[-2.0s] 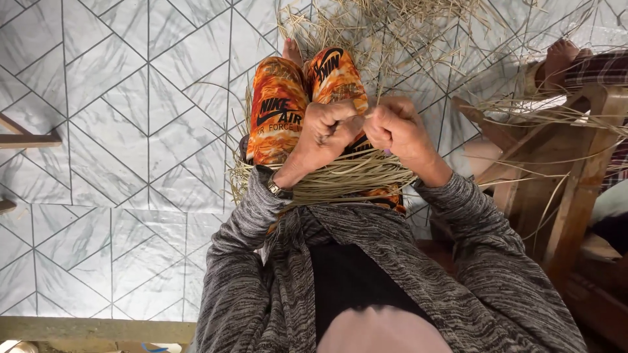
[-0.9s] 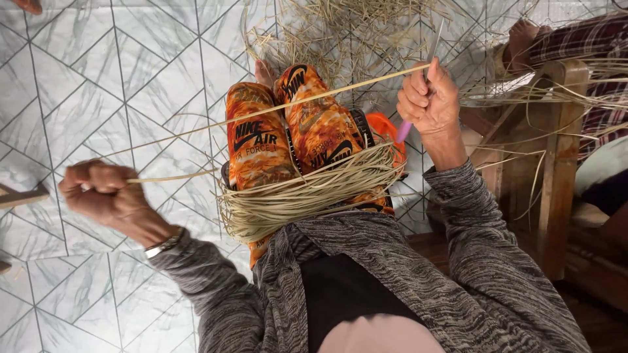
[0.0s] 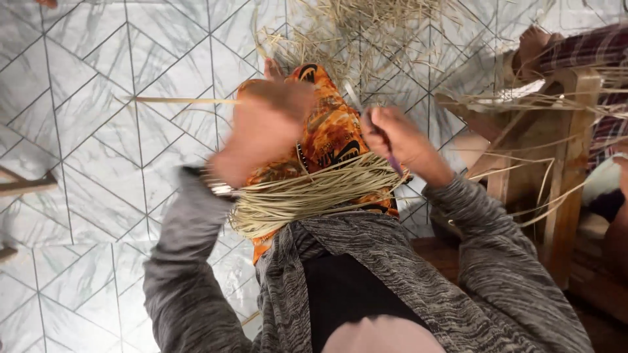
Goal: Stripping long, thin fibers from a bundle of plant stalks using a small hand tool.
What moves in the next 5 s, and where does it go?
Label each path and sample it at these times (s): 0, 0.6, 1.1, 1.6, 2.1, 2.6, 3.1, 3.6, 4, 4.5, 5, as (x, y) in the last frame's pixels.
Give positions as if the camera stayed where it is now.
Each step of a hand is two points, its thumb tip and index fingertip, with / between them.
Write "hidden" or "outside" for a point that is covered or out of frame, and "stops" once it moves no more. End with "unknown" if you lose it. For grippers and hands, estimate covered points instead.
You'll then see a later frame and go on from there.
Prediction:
small knife with purple handle: (376, 132) (348, 139) (388, 103) (428, 80) (484, 90) (472, 97) (351, 112) (354, 110) (361, 114) (400, 95) (400, 98)
long thin plant strip: (231, 102) (277, 123) (339, 120) (277, 101) (273, 102) (300, 104) (340, 107) (344, 108) (351, 116) (292, 91) (347, 62)
left hand: (291, 94)/(281, 115) (323, 123)/(316, 140) (292, 143)/(288, 161) (114, 143)/(113, 167) unknown
right hand: (377, 105)/(376, 129) (339, 126)/(350, 141) (393, 86)/(395, 114) (439, 61)/(433, 88) (507, 45)/(498, 73) (486, 67)/(476, 70) (350, 102)/(358, 124) (355, 97)/(350, 121) (373, 96)/(372, 125) (416, 72)/(408, 100) (420, 62)/(410, 88)

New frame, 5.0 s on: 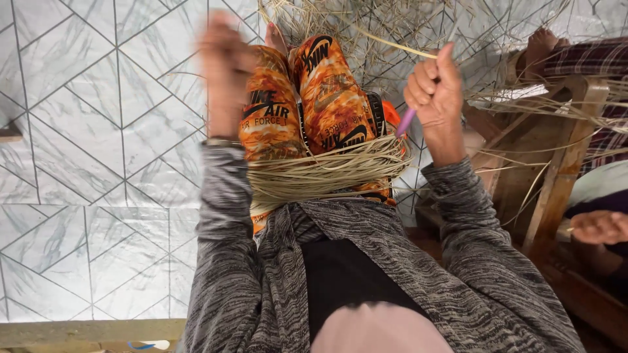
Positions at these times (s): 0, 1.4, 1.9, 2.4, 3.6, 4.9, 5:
small knife with purple handle: (424, 88) (403, 139) (462, 152) (364, 111) (406, 64) (394, 94) (394, 100)
long thin plant strip: (378, 39) (343, 56) outside outside (366, 49) (363, 56) (364, 57)
left hand: (209, 34)/(244, 35) outside/(298, 10) outside outside (364, 42)/(374, 28) (353, 53)/(364, 46) (350, 51)/(362, 45)
right hand: (453, 51)/(436, 78) (393, 151)/(410, 159) (478, 130)/(472, 155) (358, 92)/(357, 99) (411, 50)/(395, 66) (415, 60)/(394, 74) (416, 61)/(397, 76)

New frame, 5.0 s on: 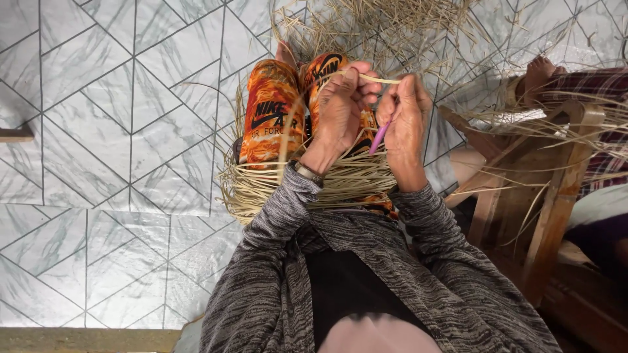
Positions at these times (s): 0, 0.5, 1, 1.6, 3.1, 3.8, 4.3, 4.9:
small knife with purple handle: (392, 118) (368, 120) (366, 161) (409, 108) (429, 103) (450, 111) (415, 125) (362, 148)
long thin plant strip: (365, 77) (335, 54) (354, 56) (373, 57) (361, 83) (285, 117) (297, 122) (319, 132)
left hand: (352, 72)/(364, 66) (321, 59)/(330, 52) (272, 28)/(283, 20) (370, 74)/(380, 82) (232, 104)/(220, 117) outside (131, 147)/(123, 140) (332, 141)/(342, 138)
right hand: (413, 82)/(395, 95) (364, 114)/(361, 136) (378, 157)/(370, 165) (407, 90)/(393, 108) (436, 74)/(426, 96) (456, 80)/(450, 99) (401, 114)/(395, 110) (344, 153)/(350, 150)

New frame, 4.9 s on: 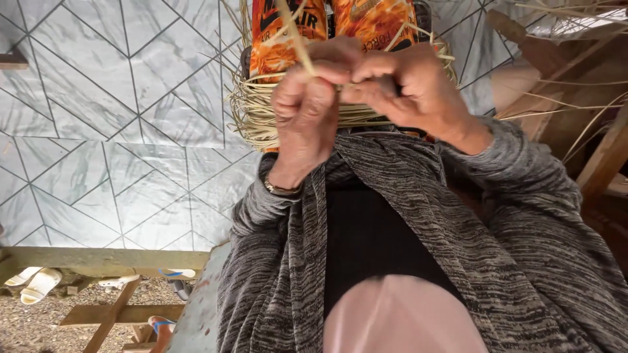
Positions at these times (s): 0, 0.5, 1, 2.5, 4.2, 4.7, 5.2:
small knife with purple handle: (378, 88) (537, 94) (519, 56) (531, 2) (508, 21) (529, 13) (554, 2)
long thin plant strip: (309, 69) (466, 90) hidden hidden hidden hidden hidden
bundle of pale plant stalks: (339, 106) (339, 106) (339, 106) (339, 106) (349, 105) (350, 73) (373, 101)
left hand: (324, 86)/(338, 79) (150, 134)/(151, 130) (186, 118)/(170, 115) (360, 31)/(365, 38) (363, 111)/(370, 71) (359, 86)/(372, 62) (423, 114)/(429, 91)
right hand: (351, 98)/(361, 92) (523, 100)/(506, 85) (498, 67)/(507, 46) outside outside unknown

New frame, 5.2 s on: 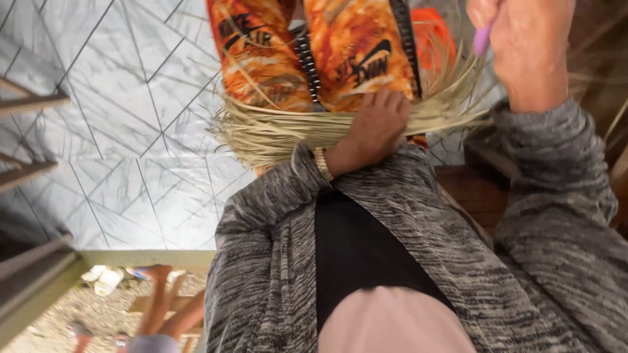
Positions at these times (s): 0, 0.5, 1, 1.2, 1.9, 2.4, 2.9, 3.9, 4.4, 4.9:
small knife with purple handle: (486, 24) (424, 8) (376, 37) (395, 43) (409, 17) (387, 19) (425, 60) (414, 24) (423, 12) (365, 31)
long thin plant strip: hidden outside (342, 45) (315, 56) (386, 9) (342, 11) (305, 77) (417, 7) outside outside
bundle of pale plant stalks: (348, 126) (326, 147) stops
left hand: (401, 129)/(402, 108) (374, 2)/(408, 18) (275, 33)/(296, 53) (215, 41)/(247, 66) (333, 30)/(342, 13) outside (205, 49)/(219, 54) (331, 43)/(358, 24) (329, 2)/outside outside
right hand: outside/(488, 1) outside (387, 16)/(380, 51) (408, 17)/(403, 56) (391, 12)/(405, 22) (394, 3)/(395, 42) (442, 30)/(436, 76) (408, 10)/(410, 50) (416, 4)/(419, 33) (343, 44)/(366, 47)

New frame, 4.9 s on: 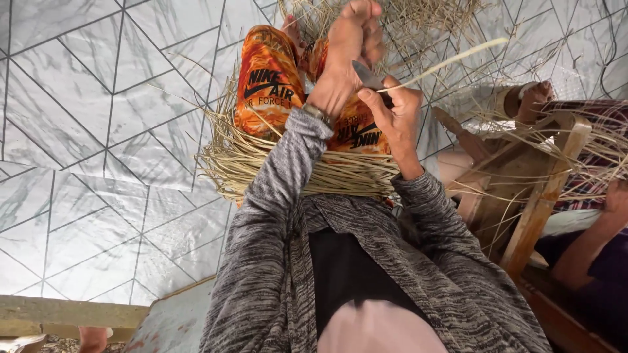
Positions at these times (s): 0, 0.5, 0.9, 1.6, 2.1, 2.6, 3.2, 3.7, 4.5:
small knife with purple handle: (378, 90) (375, 172) (385, 100) (423, 115) (472, 117) (410, 82) (423, 78) (397, 102) (400, 115)
long thin plant strip: (422, 76) (402, 60) (382, 45) (373, 88) (300, 41) (341, 60) (351, 68) (363, 41) (392, 92)
right hand: (361, 93)/(373, 102) (343, 179)/(363, 185) (410, 64)/(381, 88) (442, 89)/(430, 116) (507, 91)/(487, 98) (429, 55)/(385, 59) (448, 54)/(410, 64) (418, 79)/(406, 107) (401, 84)/(389, 109)

